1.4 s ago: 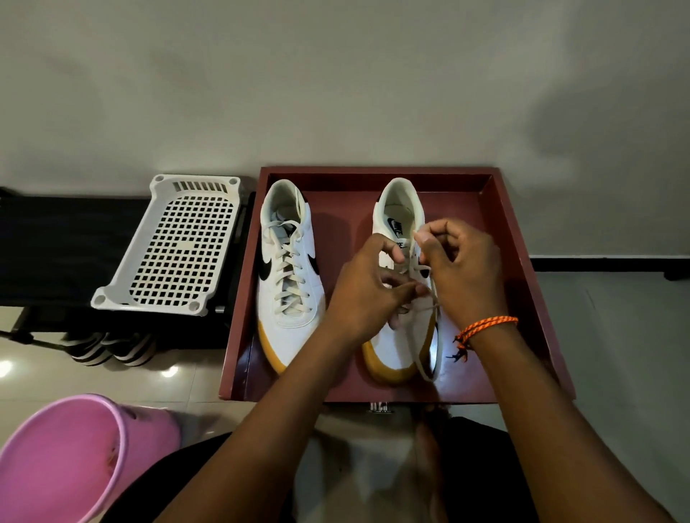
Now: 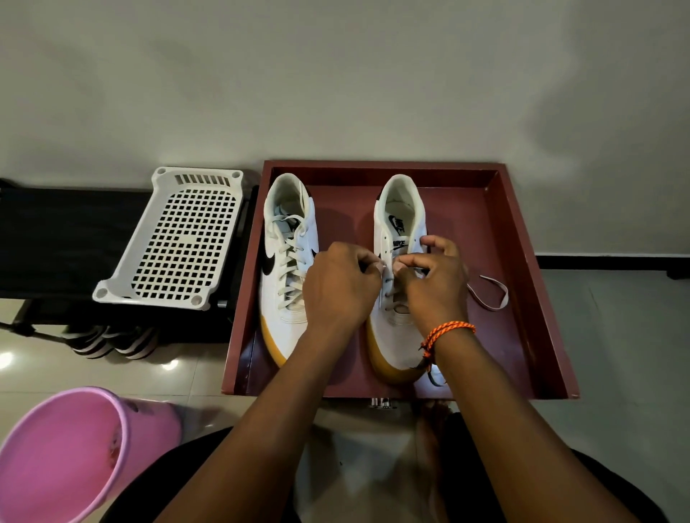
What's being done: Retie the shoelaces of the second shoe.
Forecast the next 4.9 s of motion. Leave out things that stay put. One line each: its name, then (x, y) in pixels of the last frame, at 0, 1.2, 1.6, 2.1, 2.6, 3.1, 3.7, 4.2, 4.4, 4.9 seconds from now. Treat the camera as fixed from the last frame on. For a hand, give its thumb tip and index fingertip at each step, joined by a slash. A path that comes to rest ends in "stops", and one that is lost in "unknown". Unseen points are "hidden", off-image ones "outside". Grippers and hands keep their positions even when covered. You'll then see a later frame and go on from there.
white sneaker with gum sole: (398, 280) (405, 283) (405, 282) (408, 281) (408, 281) (408, 281) (408, 281) (411, 286) (412, 287) (407, 290)
white shoelace: (397, 278) (419, 259) (428, 257) (408, 256) (409, 250) (405, 264) (401, 265) (408, 270) (408, 271) (408, 279)
left hand: (378, 262)/(381, 265) (378, 258)/(413, 245) (408, 259)/(409, 263) (372, 211)/(389, 230) (371, 209)/(363, 259) (408, 232)/(416, 248) (396, 235)/(398, 236) (405, 241)/(401, 236) (398, 242)/(395, 239) (403, 256)/(404, 254)
right hand: (392, 264)/(385, 264) (472, 214)/(466, 219) (573, 198)/(586, 195) (461, 231)/(457, 229) (491, 220)/(495, 220) (411, 252)/(401, 266) (425, 271)/(401, 238) (438, 258)/(412, 247) (435, 256)/(409, 239) (437, 261)/(417, 237)

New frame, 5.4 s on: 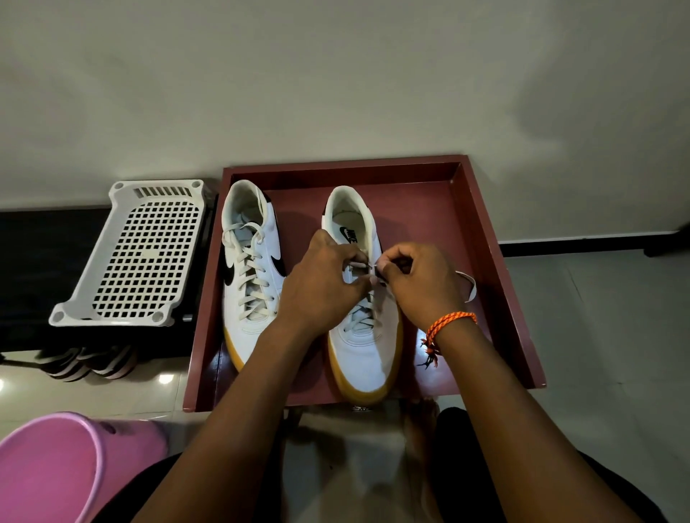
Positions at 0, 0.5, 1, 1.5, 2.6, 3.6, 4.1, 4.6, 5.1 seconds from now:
white shoelace: (370, 279) (375, 277) (375, 277) (376, 274) (382, 271) (356, 271) (356, 270) (355, 275) (357, 269)
left hand: (377, 273)/(366, 259) (379, 274)/(364, 260) (379, 274)/(366, 261) (378, 276)/(367, 263) (380, 287)/(355, 246) (345, 242)/(345, 241) (332, 228)/(333, 228) (332, 229)/(332, 228) (357, 256)/(361, 259)
right hand: (383, 262)/(377, 268) (396, 235)/(386, 241) (393, 244)/(392, 261) (387, 237)/(382, 246) (426, 228)/(425, 210) (368, 256)/(356, 266) (382, 308)/(374, 315) (382, 328)/(379, 340) (359, 235)/(353, 252)

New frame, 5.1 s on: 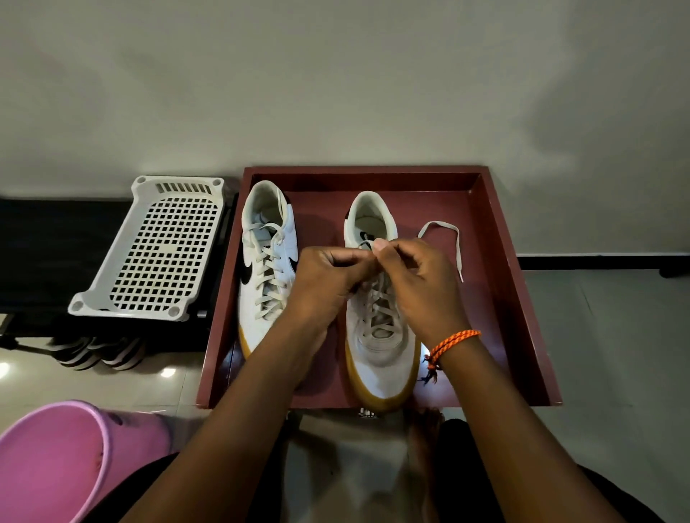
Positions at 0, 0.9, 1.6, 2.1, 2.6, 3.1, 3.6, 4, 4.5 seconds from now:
left hand: (377, 262)/(381, 265) (409, 285)/(406, 287) (351, 255)/(357, 265) (375, 277)/(366, 267) (365, 262)/(364, 267) (344, 244)/(345, 252) (342, 230)/(354, 244) (340, 230)/(342, 255) (345, 230)/(346, 246)
right hand: (381, 242)/(374, 258) (401, 242)/(399, 238) (382, 275)/(373, 273) (383, 277)/(377, 269) (385, 273)/(382, 272) (389, 267)/(389, 274) (381, 275)/(388, 276) (385, 279)/(390, 279) (378, 290)/(387, 278)

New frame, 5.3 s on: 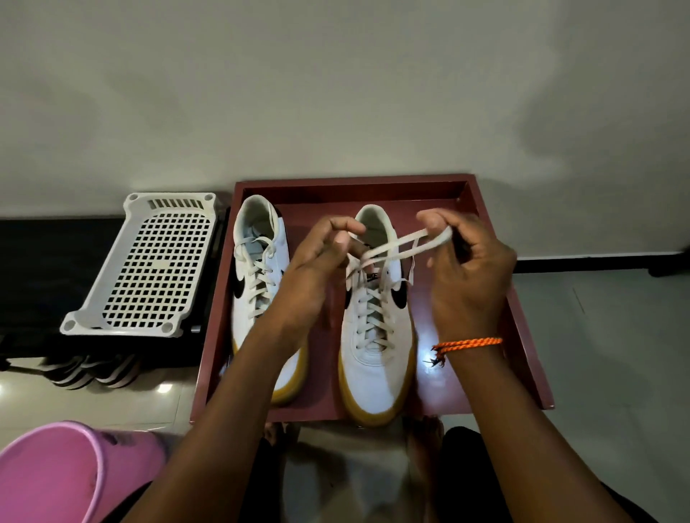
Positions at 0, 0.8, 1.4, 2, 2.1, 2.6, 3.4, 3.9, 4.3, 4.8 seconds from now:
white shoelace: (378, 262) (376, 273) (375, 278) (380, 288) (379, 288) (381, 292) (382, 291) (384, 287) (397, 278) (389, 284)
left hand: (345, 234)/(359, 236) (364, 246)/(385, 242) (369, 245)/(379, 250) (375, 252)/(372, 247) (370, 252)/(364, 250) (377, 261)/(376, 266) (386, 275)/(382, 269) (389, 275)/(379, 267) (389, 279)/(375, 274) (395, 287)/(377, 274)
right hand: (437, 216)/(427, 215) (380, 256)/(375, 250) (397, 255)/(390, 253) (415, 259)/(403, 259) (416, 258)/(404, 258) (406, 272)/(393, 263) (396, 273)/(392, 278) (408, 263)/(403, 270) (476, 211)/(481, 221) (408, 249)/(403, 263)

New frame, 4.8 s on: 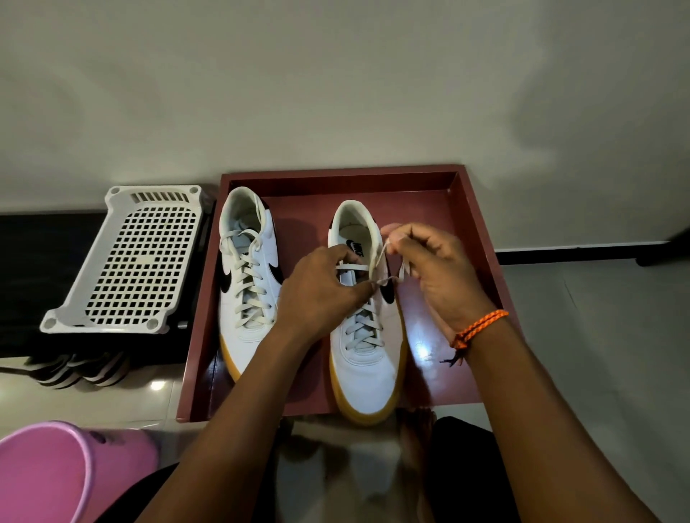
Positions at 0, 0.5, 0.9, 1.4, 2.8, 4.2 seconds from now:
white shoelace: (376, 276) (381, 269) (395, 255) (365, 276) (356, 277) (369, 272)
left hand: (382, 279)/(365, 266) (378, 281)/(362, 261) (382, 283)/(378, 267) (367, 249)/(368, 250) (310, 212)/(323, 224) (358, 244)/(370, 262)
right hand: (395, 241)/(390, 255) (462, 193)/(458, 196) (423, 244)/(443, 202) (405, 251)/(390, 263) (393, 310)/(392, 327) (382, 233)/(383, 232)

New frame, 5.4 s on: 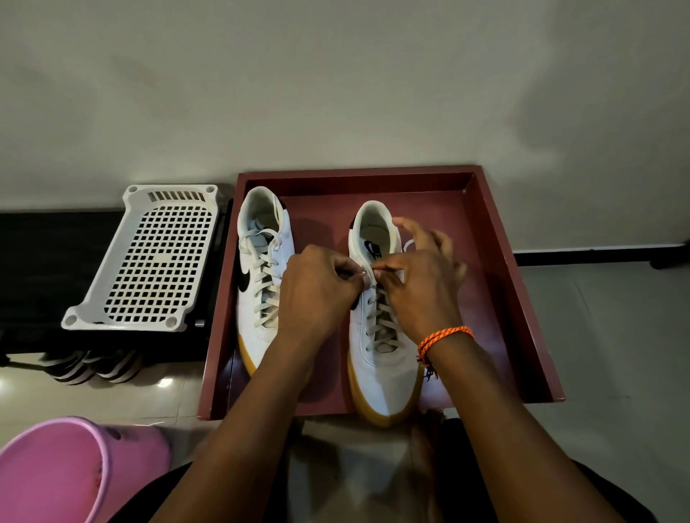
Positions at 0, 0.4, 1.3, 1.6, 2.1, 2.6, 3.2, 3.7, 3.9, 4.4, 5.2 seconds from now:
white shoelace: (376, 287) (375, 287) (384, 277) (374, 267) (382, 289) (391, 287) (419, 300) (435, 259) (430, 303) (391, 287) (395, 286)
left hand: (368, 274)/(364, 272) (364, 265)/(363, 270) (367, 254)/(365, 273) (306, 204)/(313, 219) (370, 262)/(355, 288) (367, 221)/(379, 252) (432, 99)/(472, 116) (450, 38)/outside (356, 125)/(400, 75) (380, 275)/(384, 250) (389, 293)/(383, 261)
right hand: (379, 277)/(369, 273) (381, 273)/(375, 271) (387, 275)/(388, 266) (384, 284)/(392, 247) (405, 262)/(406, 284) (414, 240)/(411, 268) (491, 114)/(467, 147) (511, 79)/(557, 48) (520, 140)/(519, 132) (411, 265)/(409, 262) (414, 273)/(410, 275)

